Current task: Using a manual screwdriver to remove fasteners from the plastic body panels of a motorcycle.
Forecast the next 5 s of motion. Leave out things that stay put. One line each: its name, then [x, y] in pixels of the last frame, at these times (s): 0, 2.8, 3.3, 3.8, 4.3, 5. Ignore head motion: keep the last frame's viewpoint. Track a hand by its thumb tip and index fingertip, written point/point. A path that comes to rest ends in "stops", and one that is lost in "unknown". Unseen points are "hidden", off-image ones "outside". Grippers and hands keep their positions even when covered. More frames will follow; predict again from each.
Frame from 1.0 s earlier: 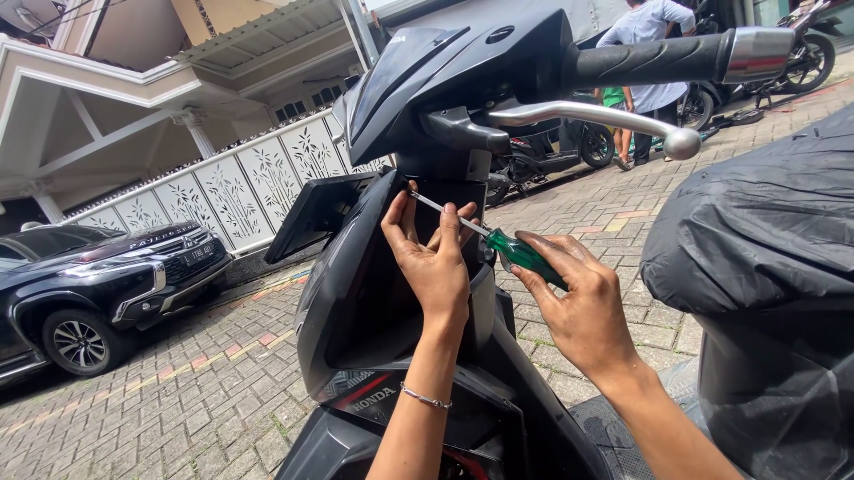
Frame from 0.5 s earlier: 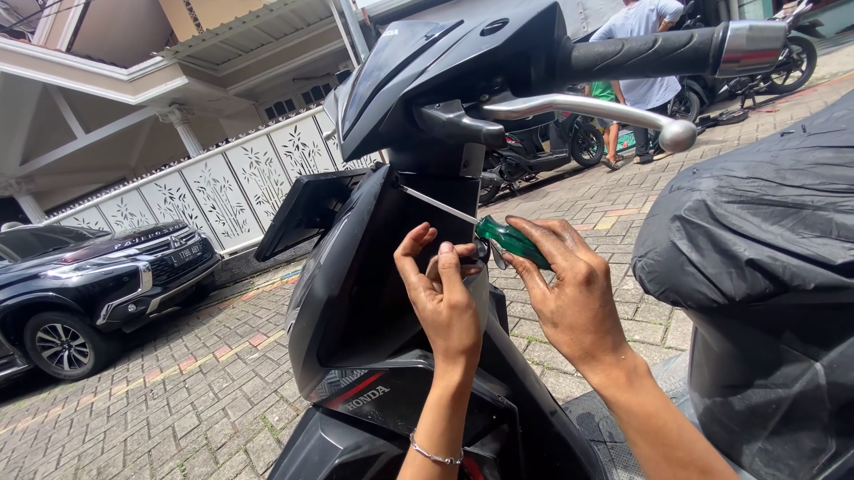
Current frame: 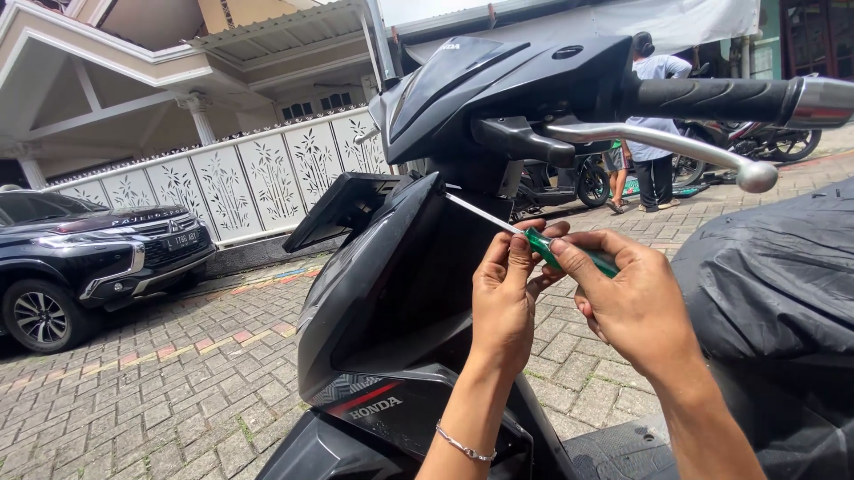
green-handled screwdriver: [538, 241] [521, 242] [511, 250] [514, 243] [514, 248] [521, 245]
right hand: [555, 245]/[556, 247] [533, 273]/[557, 262] [523, 278]/[534, 257] [532, 252]/[530, 264] [517, 269]/[533, 251] [522, 268]/[534, 248]

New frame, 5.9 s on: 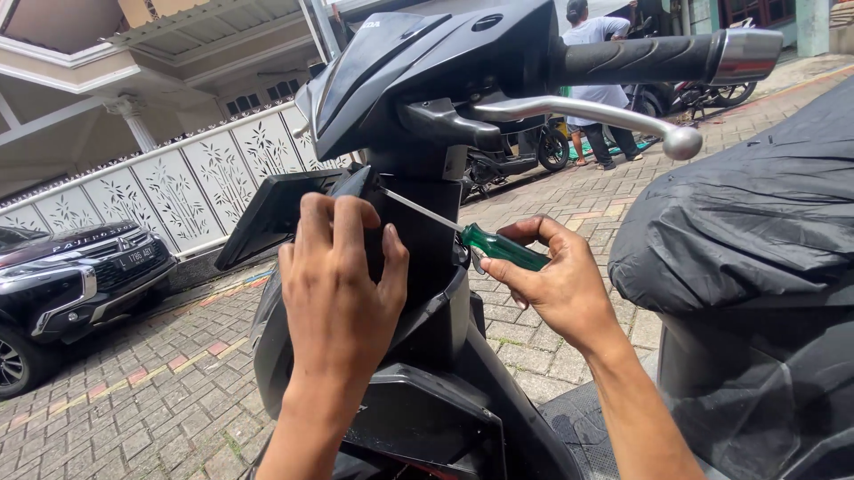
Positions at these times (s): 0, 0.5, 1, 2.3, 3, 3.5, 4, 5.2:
green-handled screwdriver: [474, 237] [473, 236] [467, 243] stops
left hand: [385, 231]/[372, 227] [440, 238]/[466, 233] [447, 220]/[464, 230] [320, 124]/[350, 121] [331, 129]/[315, 128] [330, 141]/[352, 128] [334, 137]/[348, 124] [438, 208]/[460, 216]
right hand: [482, 267]/[503, 244] [481, 254]/[498, 235] [489, 277]/[492, 245] [486, 249]/[468, 277] [462, 263]/[467, 245] [482, 238]/[470, 257] [463, 248]/[476, 240] [479, 265]/[480, 268]

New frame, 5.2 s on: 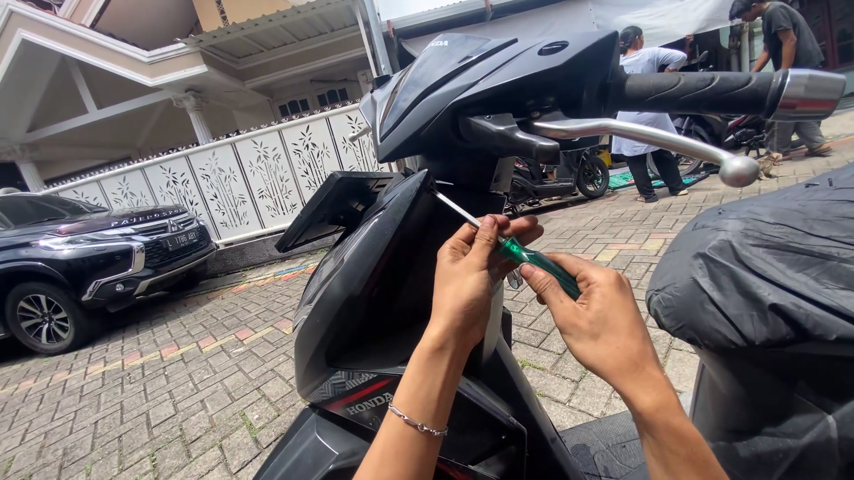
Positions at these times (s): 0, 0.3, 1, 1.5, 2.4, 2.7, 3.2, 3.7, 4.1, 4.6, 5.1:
green-handled screwdriver: [511, 248] [508, 248] [502, 252] [505, 251] [498, 257] [498, 261] [500, 250] [501, 256] [498, 245] [495, 246] [504, 246]
left hand: [492, 213]/[512, 223] [482, 210]/[496, 220] [490, 230]/[498, 232] [488, 224]/[496, 231] [483, 231]/[493, 232] [481, 235]/[489, 239] [480, 225]/[495, 220] [476, 219]/[486, 222] [474, 215]/[480, 210] [461, 205]/[476, 205] [381, 124]/[379, 106]
right hand: [526, 270]/[525, 274] [536, 240]/[533, 270] [538, 257]/[510, 279] [515, 280]/[516, 283] [527, 274]/[514, 299] [526, 277]/[501, 291] [514, 273]/[510, 273] [510, 293]/[511, 292] [501, 266]/[511, 262] [501, 246]/[501, 268] [510, 258]/[515, 264]

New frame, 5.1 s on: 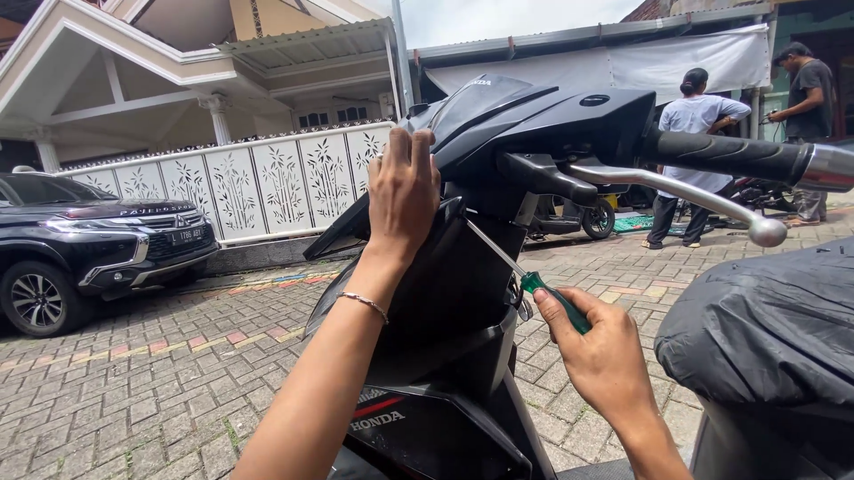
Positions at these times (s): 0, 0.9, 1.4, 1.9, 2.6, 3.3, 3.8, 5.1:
green-handled screwdriver: [531, 281] [548, 280] [727, 339] [732, 345] [738, 354] [670, 371] [676, 376] hidden
left hand: [425, 156]/[427, 141] [443, 174]/[470, 145] outside outside outside outside outside outside
right hand: [537, 294]/[538, 300] [560, 288]/[556, 310] [755, 350]/[739, 359] [839, 359]/[782, 336] [751, 359]/[720, 361] [702, 388]/[685, 398] [713, 396]/[689, 398] unknown

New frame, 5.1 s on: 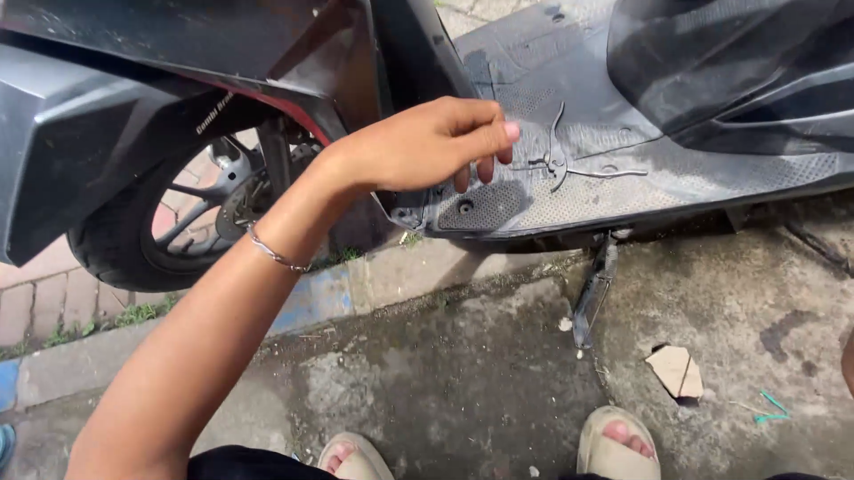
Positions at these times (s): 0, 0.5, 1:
left hand: [510, 134]/[495, 172] [480, 353]/[502, 352] [509, 389]/[522, 381]

